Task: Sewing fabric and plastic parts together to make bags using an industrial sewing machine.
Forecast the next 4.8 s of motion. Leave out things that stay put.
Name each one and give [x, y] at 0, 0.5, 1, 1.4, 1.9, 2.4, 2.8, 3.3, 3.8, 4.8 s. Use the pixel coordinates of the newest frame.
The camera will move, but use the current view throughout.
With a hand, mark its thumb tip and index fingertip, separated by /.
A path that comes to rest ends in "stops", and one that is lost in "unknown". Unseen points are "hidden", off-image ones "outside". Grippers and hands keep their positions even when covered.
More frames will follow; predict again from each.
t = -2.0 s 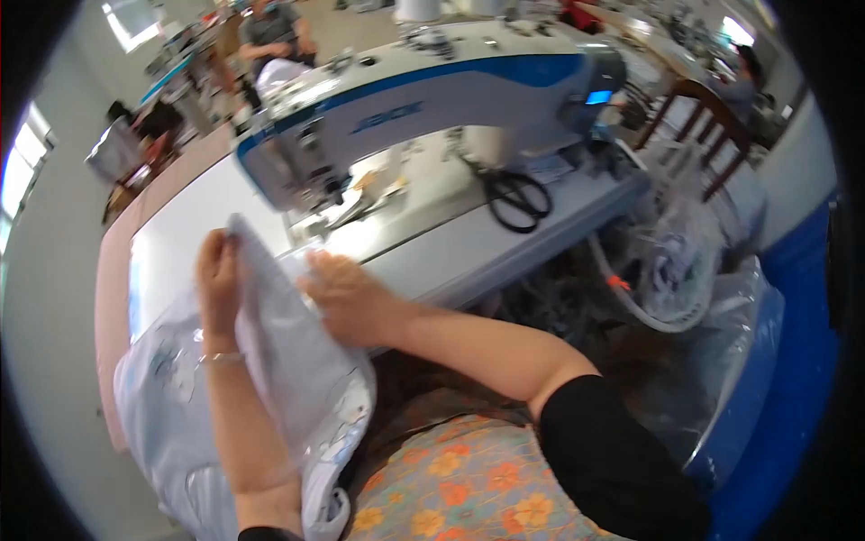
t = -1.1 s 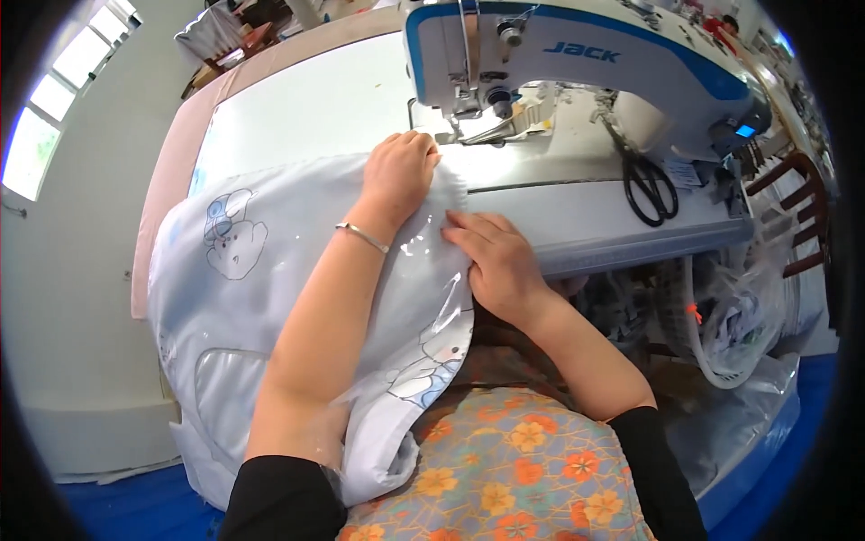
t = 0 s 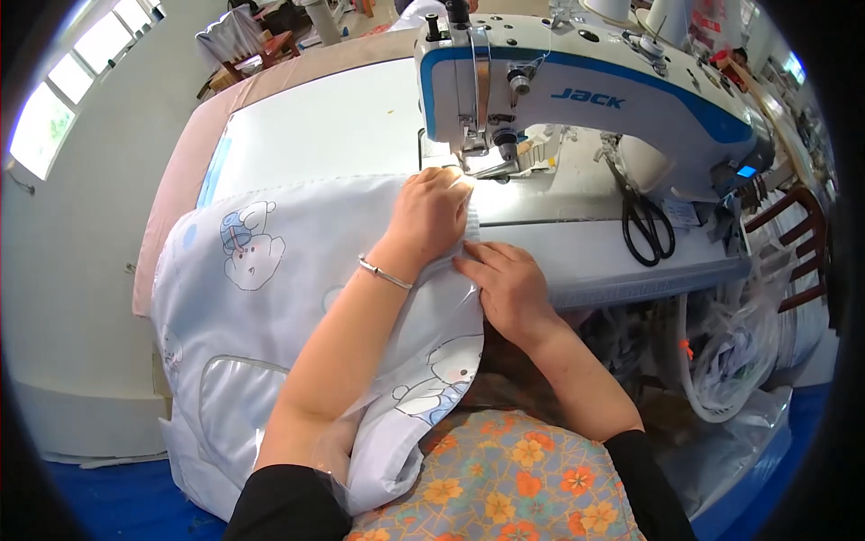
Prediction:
pale blue cartoon-print fabric panel with clear plastic cover: [308, 308] [306, 306] [304, 294] [306, 299] [320, 316] [320, 299] [323, 280] [321, 271] [325, 251] [314, 250]
left hand: [460, 198]/[468, 186] [448, 186]/[454, 175] [444, 190]/[455, 172] [442, 206]/[450, 176] [470, 246]/[474, 213] [478, 250]/[479, 217] [471, 292]/[484, 276] [473, 270]/[481, 231] [481, 260]/[481, 220] [477, 237]/[478, 208]
right hand: [482, 282]/[459, 261] [485, 265]/[461, 246] [485, 309]/[475, 283] [459, 358]/[460, 341] [468, 397]/[453, 387] [469, 368]/[455, 354] [475, 365]/[461, 351] [477, 342]/[463, 326] [481, 348]/[461, 332] [492, 343]/[462, 331]

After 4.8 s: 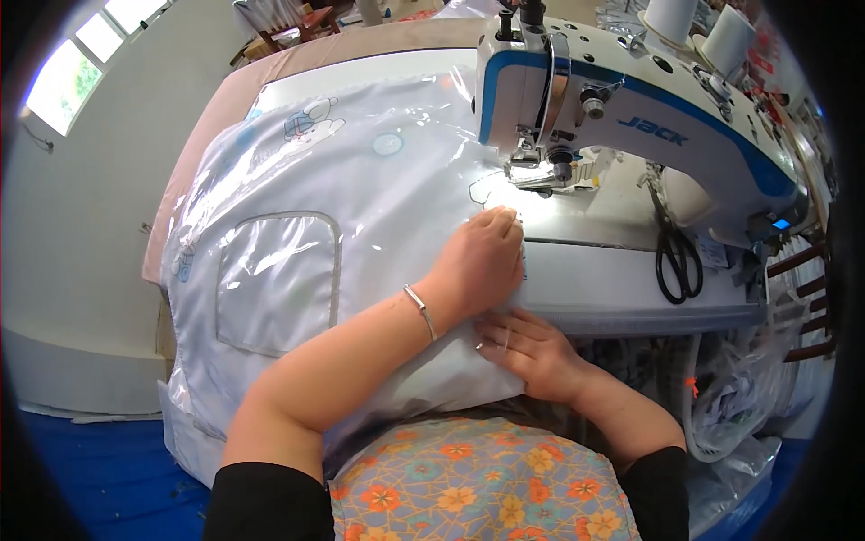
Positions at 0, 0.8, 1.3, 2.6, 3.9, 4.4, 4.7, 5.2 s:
pale blue cartoon-print fabric panel with clear plastic cover: [345, 243] [378, 265] [356, 288] [316, 273] [343, 268] [348, 263] stops
short gray fabric strap: hidden hidden [738, 333] hidden hidden hidden [453, 201] [456, 207]
left hand: [512, 253]/[518, 224] [450, 328]/[462, 286] [444, 329]/[447, 328] [483, 267]/[490, 253] [495, 237]/[500, 220] [498, 238]/[503, 216] [499, 247]/[505, 220] [502, 252]/[508, 227]
right hand: [510, 362]/[483, 347] [704, 358]/[707, 353] [734, 333]/[734, 332] [472, 273]/[469, 236] [465, 270]/[463, 235] [470, 275]/[479, 231] [489, 355]/[482, 318] [502, 363]/[484, 348]

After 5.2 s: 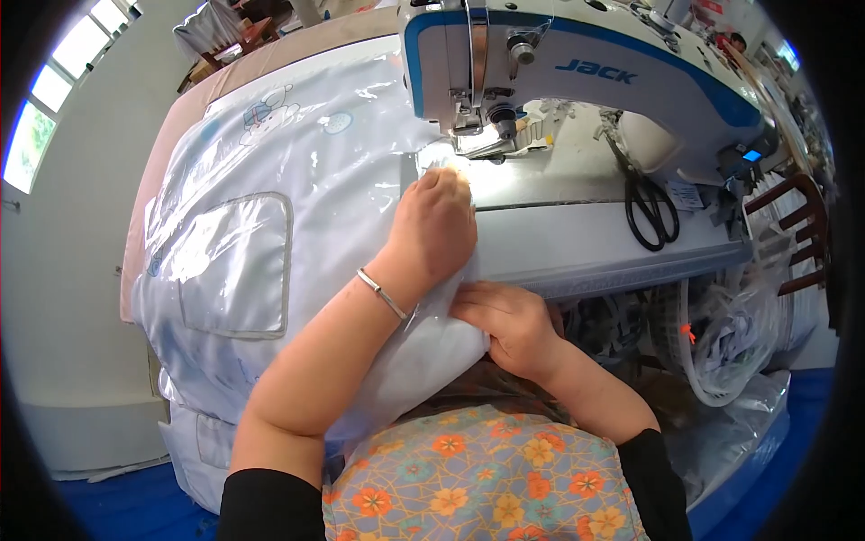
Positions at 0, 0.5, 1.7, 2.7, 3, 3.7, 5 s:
pale blue cartoon-print fabric panel with clear plastic cover: [311, 237] [316, 231] [303, 223] [309, 275] [319, 315] [334, 281] [304, 234]
left hand: [463, 211]/[465, 186] [461, 268]/[475, 245] [265, 231]/[265, 191] [428, 354]/[410, 280] [402, 288]/[389, 265] [451, 362]/[459, 346] [445, 248]/[447, 215]
right hand: [476, 322]/[454, 308] [487, 334]/[460, 322] [364, 245]/[338, 229] [421, 398]/[410, 387] [421, 397]/[412, 382] [448, 402]/[438, 390] [464, 288]/[440, 281]

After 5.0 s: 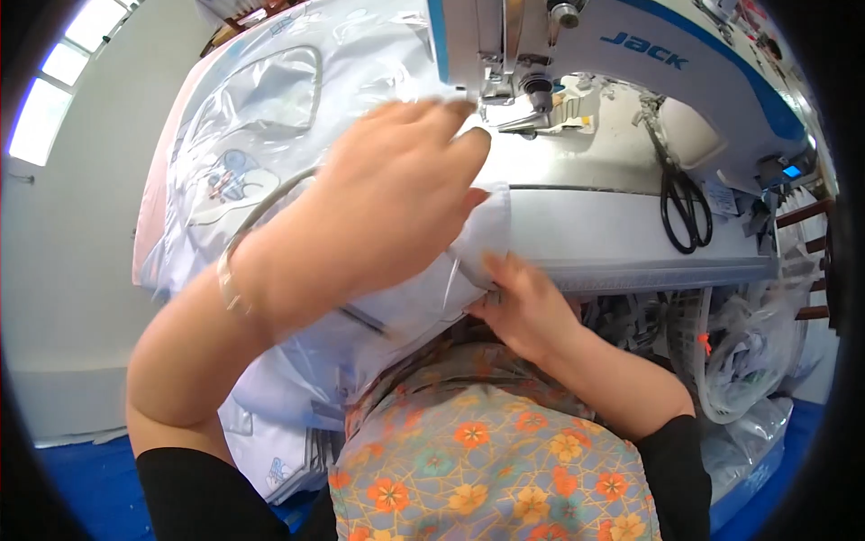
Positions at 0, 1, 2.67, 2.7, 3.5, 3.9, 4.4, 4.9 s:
pale blue cartoon-print fabric panel with clear plastic cover: [304, 189] [282, 225] [321, 223] [322, 227] [302, 240] [305, 239] [328, 227] [327, 228]
left hand: [462, 214]/[467, 176] [272, 302]/[274, 242] [419, 293]/[397, 284] [419, 288]/[398, 280] [159, 333]/[200, 271] [157, 328]/[177, 321] [391, 252]/[344, 196] [482, 236]/[476, 229]
right hand: [479, 262]/[454, 251] [415, 270]/[414, 220] [414, 332]/[401, 304] [415, 336]/[402, 315] [451, 331]/[400, 309] [409, 258]/[383, 235] [474, 351]/[465, 338] [444, 316]/[425, 293]

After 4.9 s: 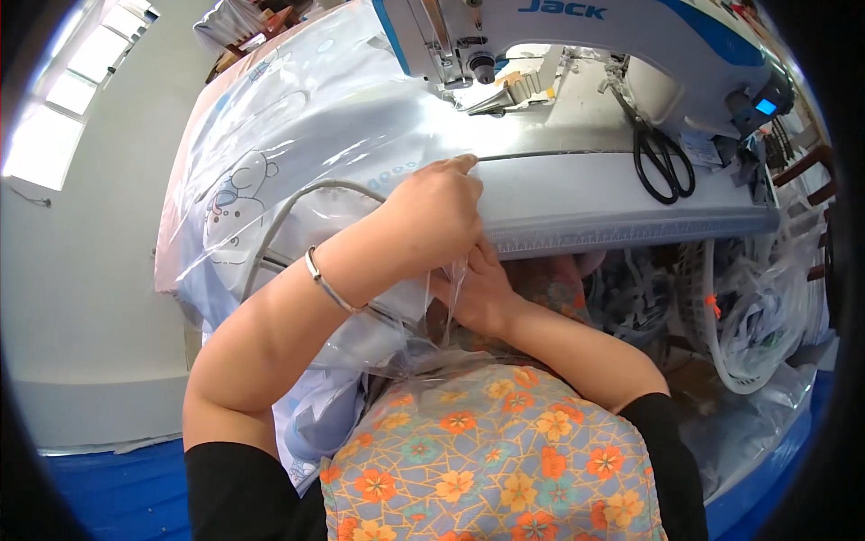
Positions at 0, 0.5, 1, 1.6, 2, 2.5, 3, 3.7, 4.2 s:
pale blue cartoon-print fabric panel with clear plastic cover: [324, 210] [319, 212] [326, 180] [322, 167] [325, 201] [328, 207] stops
left hand: [458, 203]/[454, 200] [450, 213]/[445, 214] [461, 174]/[459, 173] [458, 162]/[459, 154] [444, 215]/[462, 162] [435, 214]/[465, 169] [425, 170]/[461, 136] [425, 172]/[445, 149] [420, 163]/[459, 135]
right hand: [437, 288]/[417, 265] [427, 305]/[413, 288] [460, 244]/[430, 230] [396, 309]/[371, 282] [452, 278]/[443, 277] [424, 306]/[416, 300] [425, 257]/[412, 248] [474, 244]/[453, 233] [465, 221]/[454, 218]

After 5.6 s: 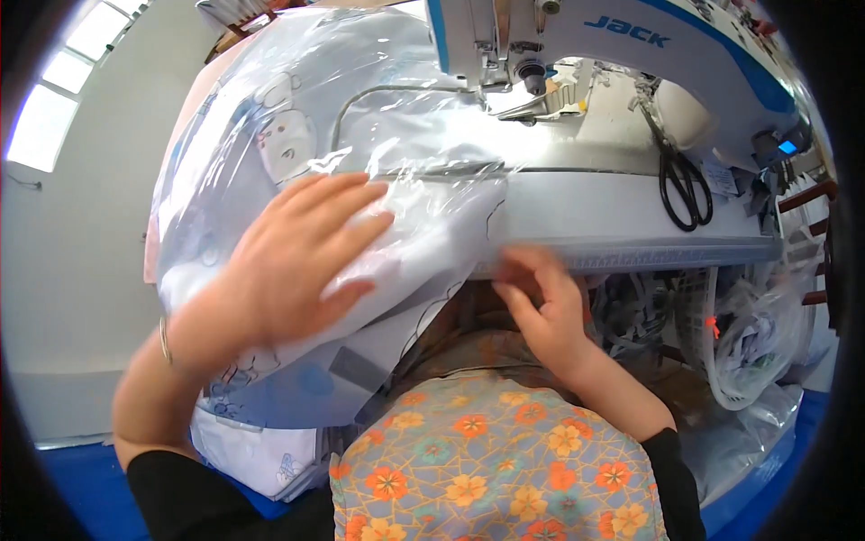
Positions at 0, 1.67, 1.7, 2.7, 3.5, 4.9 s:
pale blue cartoon-print fabric panel with clear plastic cover: [338, 210] [370, 269] [370, 268] [367, 257] [364, 235] [380, 221]
left hand: [367, 286]/[389, 232] [385, 228]/[404, 210] [382, 226]/[401, 208] [499, 214]/[485, 183] [477, 202]/[493, 159] [473, 175]/[485, 147]
right hand: [499, 283]/[490, 249] [520, 279]/[526, 265] [522, 276]/[528, 261] [532, 270]/[524, 233] [501, 279]/[483, 259] [493, 254]/[485, 240]

